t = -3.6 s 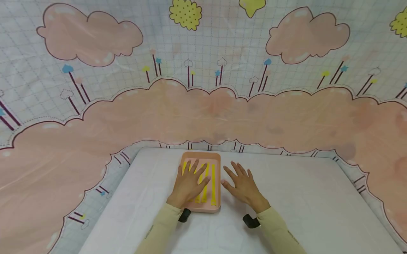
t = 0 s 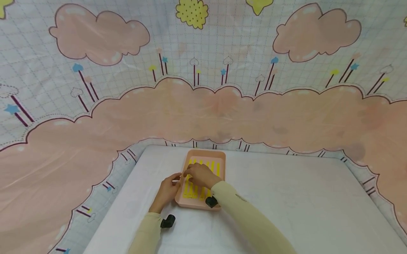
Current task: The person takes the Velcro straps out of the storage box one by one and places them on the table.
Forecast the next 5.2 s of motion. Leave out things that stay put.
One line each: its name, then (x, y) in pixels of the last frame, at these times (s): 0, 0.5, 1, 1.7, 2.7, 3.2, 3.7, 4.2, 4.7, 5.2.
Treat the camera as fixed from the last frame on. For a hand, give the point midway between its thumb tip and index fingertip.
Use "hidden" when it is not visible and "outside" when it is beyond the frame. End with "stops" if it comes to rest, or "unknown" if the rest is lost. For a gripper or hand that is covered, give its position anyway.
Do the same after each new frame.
yellow Velcro strap: (188, 179) (188, 179) (187, 179) (187, 179) (192, 175) (195, 176) (203, 174) (216, 173) (227, 170) (236, 176)
right hand: (182, 178) (180, 181) (180, 183) (181, 183) (184, 178) (188, 178) (199, 174) (212, 165) (224, 163) (233, 168)

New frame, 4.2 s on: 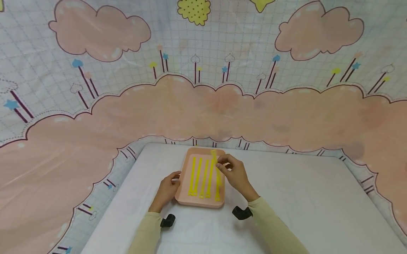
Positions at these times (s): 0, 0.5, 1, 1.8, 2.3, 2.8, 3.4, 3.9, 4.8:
yellow Velcro strap: (217, 171) (228, 169) (237, 175) (236, 180) (234, 179) (234, 180) (229, 181) stops
right hand: (212, 163) (225, 162) (233, 166) (233, 169) (232, 169) (232, 169) (232, 170) (233, 170) (230, 173)

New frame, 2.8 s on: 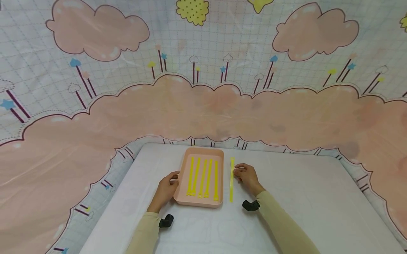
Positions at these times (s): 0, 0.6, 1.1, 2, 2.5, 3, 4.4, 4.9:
right hand: (230, 169) (231, 169) (232, 170) (228, 173) (225, 174) (220, 173) (201, 167) (194, 164)

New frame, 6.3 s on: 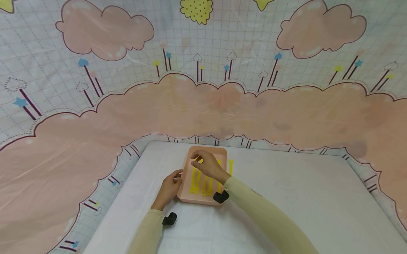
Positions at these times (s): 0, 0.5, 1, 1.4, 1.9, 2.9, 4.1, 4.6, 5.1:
right hand: (187, 161) (187, 164) (188, 170) (188, 171) (188, 174) (185, 174) (183, 175) (185, 171) (189, 167)

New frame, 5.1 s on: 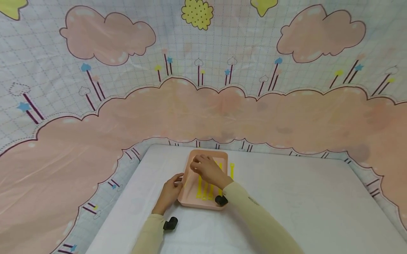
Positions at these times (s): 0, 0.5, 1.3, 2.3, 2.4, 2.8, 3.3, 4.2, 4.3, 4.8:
yellow Velcro strap: (193, 171) (197, 169) (206, 169) (217, 173) (219, 174) (226, 177) (234, 179) (243, 180) stops
right hand: (189, 170) (192, 170) (201, 170) (214, 167) (216, 167) (223, 169) (232, 172) (239, 174) (240, 175) (241, 179)

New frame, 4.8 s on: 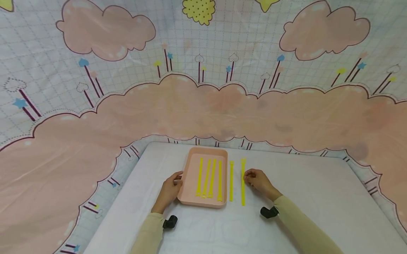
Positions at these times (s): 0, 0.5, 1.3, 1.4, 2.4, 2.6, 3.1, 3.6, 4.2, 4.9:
right hand: (241, 178) (240, 177) (242, 177) (242, 177) (231, 180) (228, 179) (220, 177) (209, 178) (198, 175) (192, 173)

